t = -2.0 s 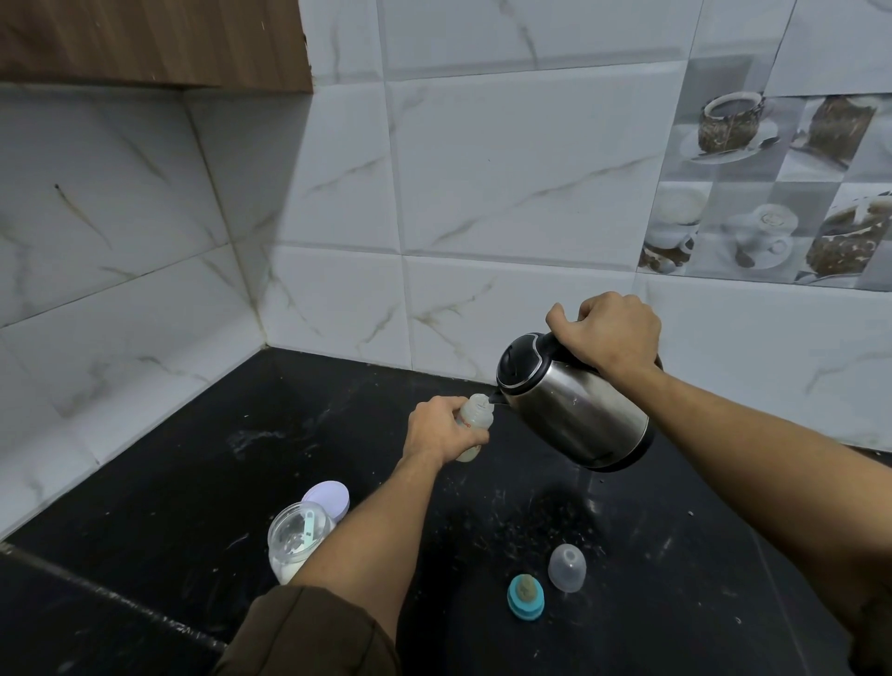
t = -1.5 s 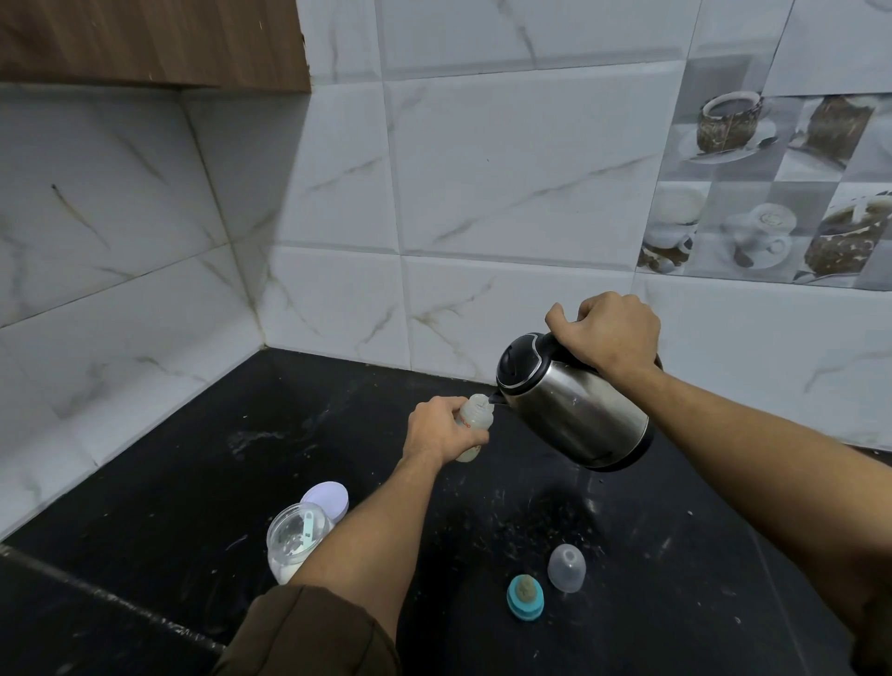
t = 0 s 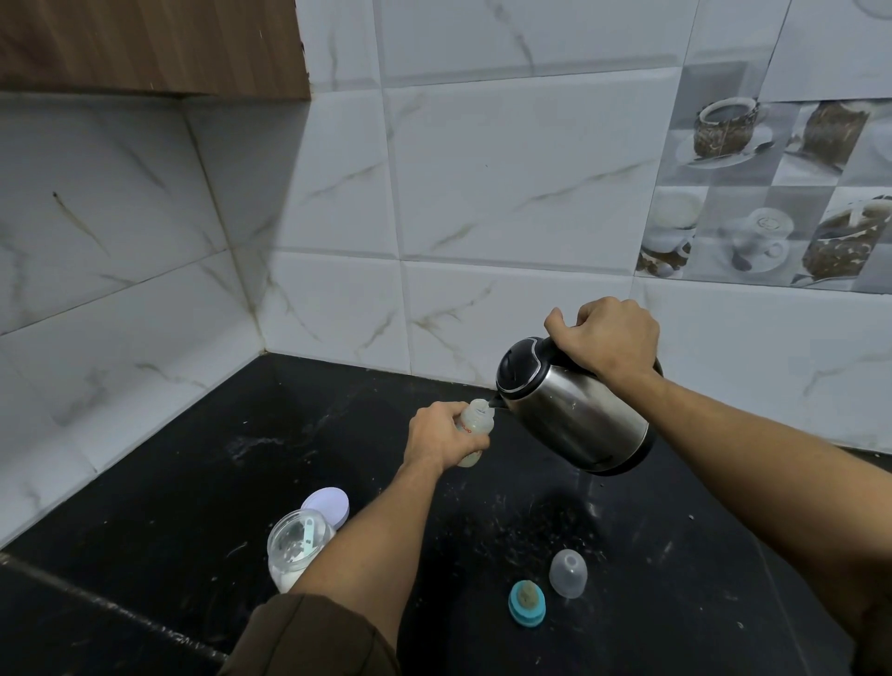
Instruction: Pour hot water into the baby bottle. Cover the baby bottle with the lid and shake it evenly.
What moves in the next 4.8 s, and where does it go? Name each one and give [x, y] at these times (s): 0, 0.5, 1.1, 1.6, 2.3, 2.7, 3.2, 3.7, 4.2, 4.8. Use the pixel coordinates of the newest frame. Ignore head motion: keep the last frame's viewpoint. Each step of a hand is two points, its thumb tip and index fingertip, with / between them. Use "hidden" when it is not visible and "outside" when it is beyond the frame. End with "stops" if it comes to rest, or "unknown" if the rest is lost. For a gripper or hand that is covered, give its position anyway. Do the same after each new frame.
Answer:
stainless steel electric kettle: [574, 407] [572, 409] [571, 435] [574, 437] [563, 438] stops
clear baby bottle: [474, 432] [480, 426] [478, 444] [483, 453] [456, 476] [430, 519] [436, 525] [435, 531] stops
teal bottle ring with nipple: [527, 602] [527, 602] [527, 602] [527, 602] [527, 602] [527, 602] [515, 591] [438, 481] [430, 501] [427, 504]
left hand: [488, 441]/[481, 422] [495, 434]/[486, 417] [489, 454]/[474, 429] [494, 465]/[479, 440] [472, 486]/[448, 464] [449, 526]/[424, 504] [452, 535]/[430, 509] [457, 537]/[431, 500] [450, 537]/[429, 506] [449, 539]/[432, 508]
right hand: [559, 311]/[587, 346] [585, 319]/[611, 356] [613, 366]/[632, 396] [630, 379]/[649, 400] [492, 418]/[492, 416] [516, 588]/[508, 562] [532, 605]/[508, 573] [440, 502]/[428, 470] [436, 515]/[422, 491] [419, 515]/[433, 491]

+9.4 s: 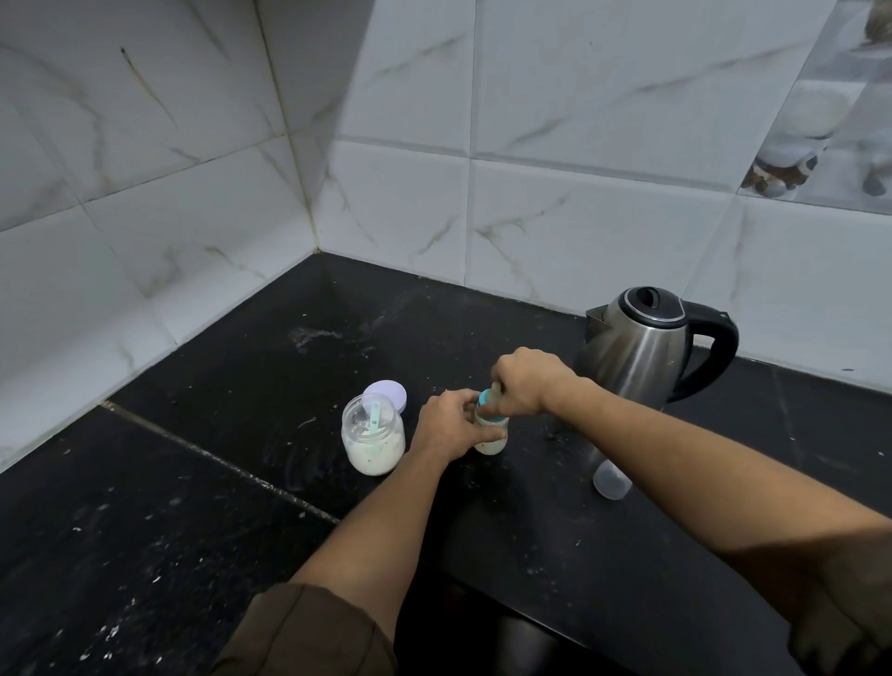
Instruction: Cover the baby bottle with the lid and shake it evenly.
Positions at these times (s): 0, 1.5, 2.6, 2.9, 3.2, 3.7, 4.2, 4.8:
clear dome bottle cap: [610, 481] [610, 481] [610, 481] [610, 482] [530, 368] [495, 394] [493, 397] [491, 367]
left hand: [502, 437]/[489, 411] [503, 435]/[486, 416] [505, 434]/[487, 405] [510, 437]/[482, 394] [509, 435]/[486, 394] [506, 435]/[489, 409] [503, 434]/[486, 410] [504, 406]/[485, 389]
right hand: [481, 409]/[502, 393] [480, 410]/[486, 390] [598, 463]/[605, 445] [617, 472]/[615, 461] [529, 369]/[533, 354] [489, 406]/[485, 379] [489, 411]/[488, 387] [490, 427]/[509, 330]

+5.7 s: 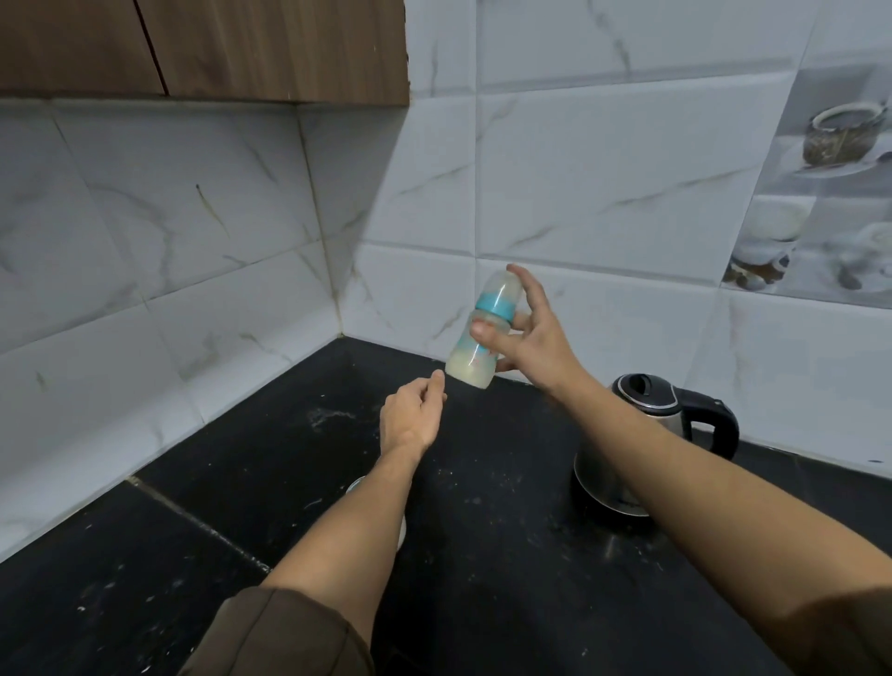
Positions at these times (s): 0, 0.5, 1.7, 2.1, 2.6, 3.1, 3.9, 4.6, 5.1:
clear baby bottle: [478, 351] [490, 328] [472, 329] [464, 330] [462, 346] [472, 312] [470, 326] [506, 268] [488, 291]
teal bottle ring with nipple: [496, 305] [512, 286] [489, 284] [473, 282] [468, 291] [487, 256] [476, 267] [547, 229] [516, 239]
clear dome bottle cap: [503, 286] [522, 269] [495, 270] [478, 270] [469, 274] [493, 228] [479, 237] [569, 212] [531, 213]
right hand: [480, 320]/[518, 266] [490, 299]/[528, 257] [481, 290]/[483, 280] [471, 284]/[464, 287] [465, 296]/[468, 271] [469, 278]/[500, 203] [465, 296]/[482, 211] [507, 249]/[563, 197] [491, 260]/[538, 191]

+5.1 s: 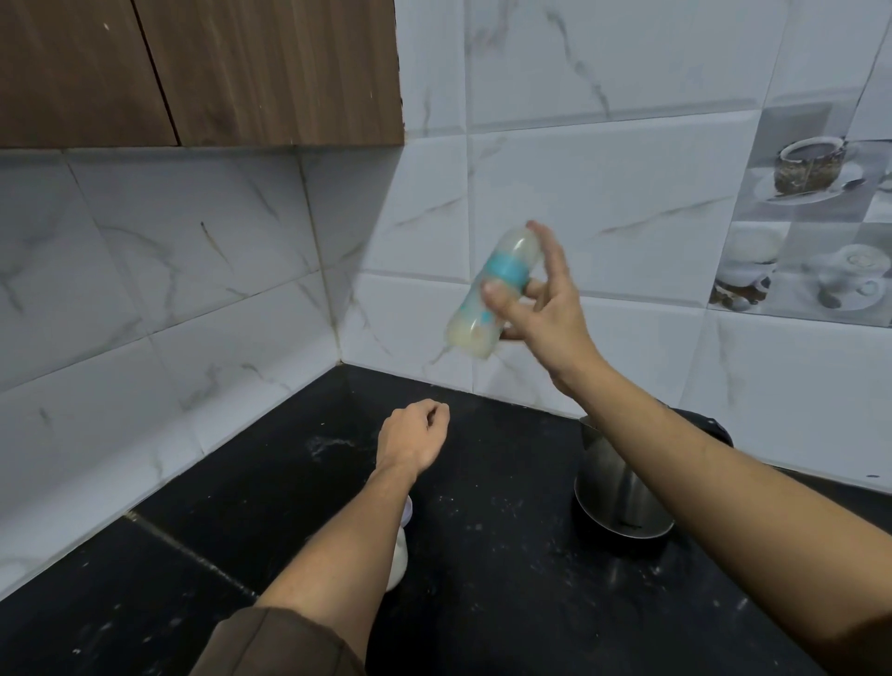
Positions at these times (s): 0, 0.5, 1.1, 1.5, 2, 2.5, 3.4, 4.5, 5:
clear baby bottle: [482, 319] [459, 345] [459, 337] [456, 351] [456, 330] [470, 384] [480, 434] [477, 436] [492, 390]
teal bottle ring with nipple: [507, 270] [474, 290] [468, 283] [462, 295] [471, 278] [491, 337] [499, 395] hidden [514, 348]
clear dome bottle cap: [520, 247] [478, 267] [472, 260] [464, 269] [478, 254] [499, 320] [505, 381] hidden [525, 330]
left hand: [441, 404]/[444, 420] [448, 399]/[443, 416] [439, 385]/[442, 406] [442, 386]/[442, 408] [435, 388]/[435, 409] [426, 415]/[427, 436] [415, 440]/[421, 452] [417, 432]/[422, 442] [414, 431]/[416, 441]
right hand: [485, 291]/[526, 226] [457, 318]/[482, 254] [464, 286]/[492, 230] [457, 301]/[482, 235] [457, 296]/[485, 234] [483, 344]/[514, 310] [483, 398]/[504, 376] [479, 406]/[475, 414] [496, 362]/[526, 317]

